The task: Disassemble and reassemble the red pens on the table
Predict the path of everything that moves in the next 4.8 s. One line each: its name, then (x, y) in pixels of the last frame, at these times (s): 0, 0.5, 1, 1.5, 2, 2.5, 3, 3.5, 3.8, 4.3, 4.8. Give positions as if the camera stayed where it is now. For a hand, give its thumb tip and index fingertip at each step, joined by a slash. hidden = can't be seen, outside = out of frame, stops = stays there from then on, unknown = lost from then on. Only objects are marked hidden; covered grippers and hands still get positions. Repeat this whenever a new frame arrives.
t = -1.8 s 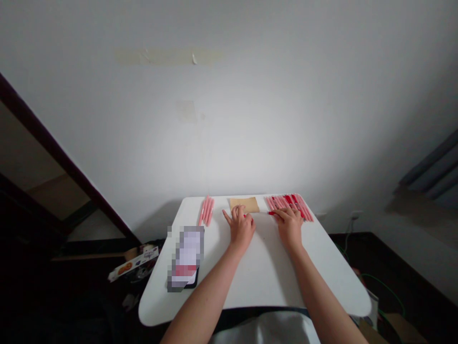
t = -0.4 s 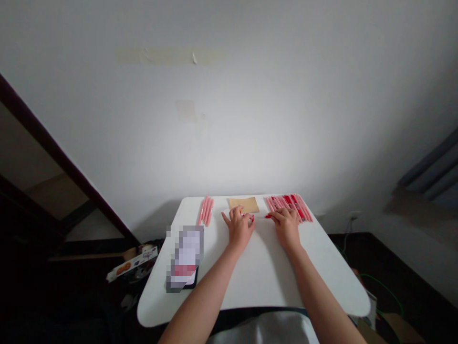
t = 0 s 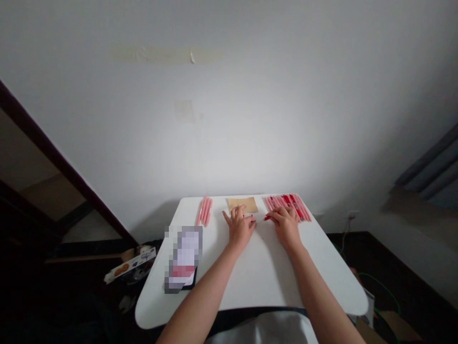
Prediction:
translucent pen barrel: (248, 217) (247, 217) (246, 217) (247, 217) (246, 217) (244, 216) (233, 217) stops
left hand: (255, 224)/(255, 222) (255, 225)/(256, 223) (255, 224)/(255, 224) (255, 225)/(255, 224) (254, 224)/(255, 223) (252, 223)/(253, 222) (236, 215)/(236, 209) (227, 215)/(229, 205) (227, 215)/(230, 207) (229, 217)/(231, 212) (229, 217)/(232, 213)

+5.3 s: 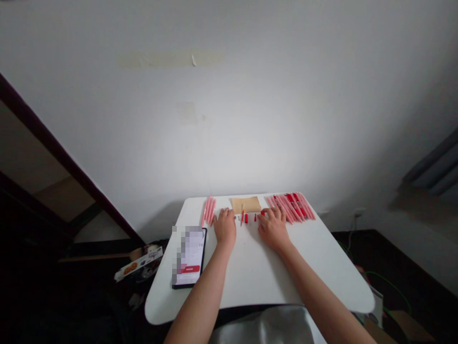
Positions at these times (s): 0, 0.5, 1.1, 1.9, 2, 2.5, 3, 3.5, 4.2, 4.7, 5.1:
translucent pen barrel: (236, 216) (236, 215) (248, 214) (250, 214) (250, 213) (242, 214) (243, 214) (249, 216) stops
left hand: (232, 216)/(234, 213) (231, 215)/(233, 212) (253, 218)/(253, 218) (254, 219)/(253, 221) (253, 219)/(252, 219) (248, 216)/(248, 216) (250, 218)/(250, 216) (252, 220)/(253, 219) stops
right hand: (261, 223)/(257, 218) (262, 221)/(259, 216) (272, 220)/(269, 215) (276, 221)/(268, 215) (275, 221)/(267, 217) (270, 219)/(267, 220) (270, 215)/(268, 214) (265, 218)/(263, 216) (265, 218)/(263, 217) stops

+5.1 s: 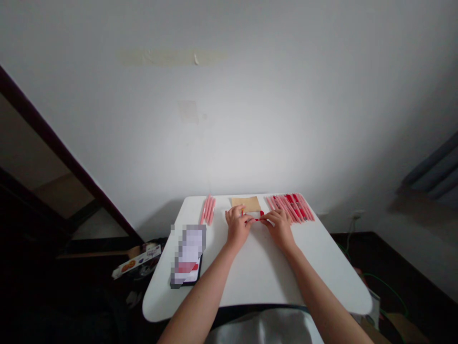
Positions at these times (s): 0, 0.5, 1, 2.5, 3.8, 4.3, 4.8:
red pen grip with refill: (258, 219) (257, 220) (255, 219) (247, 214) (248, 217) stops
left hand: (254, 220)/(254, 219) (255, 223)/(255, 221) (253, 221)/(254, 219) (246, 216)/(246, 214) (249, 219)/(249, 216) (251, 221)/(252, 217) (251, 220)/(252, 218)

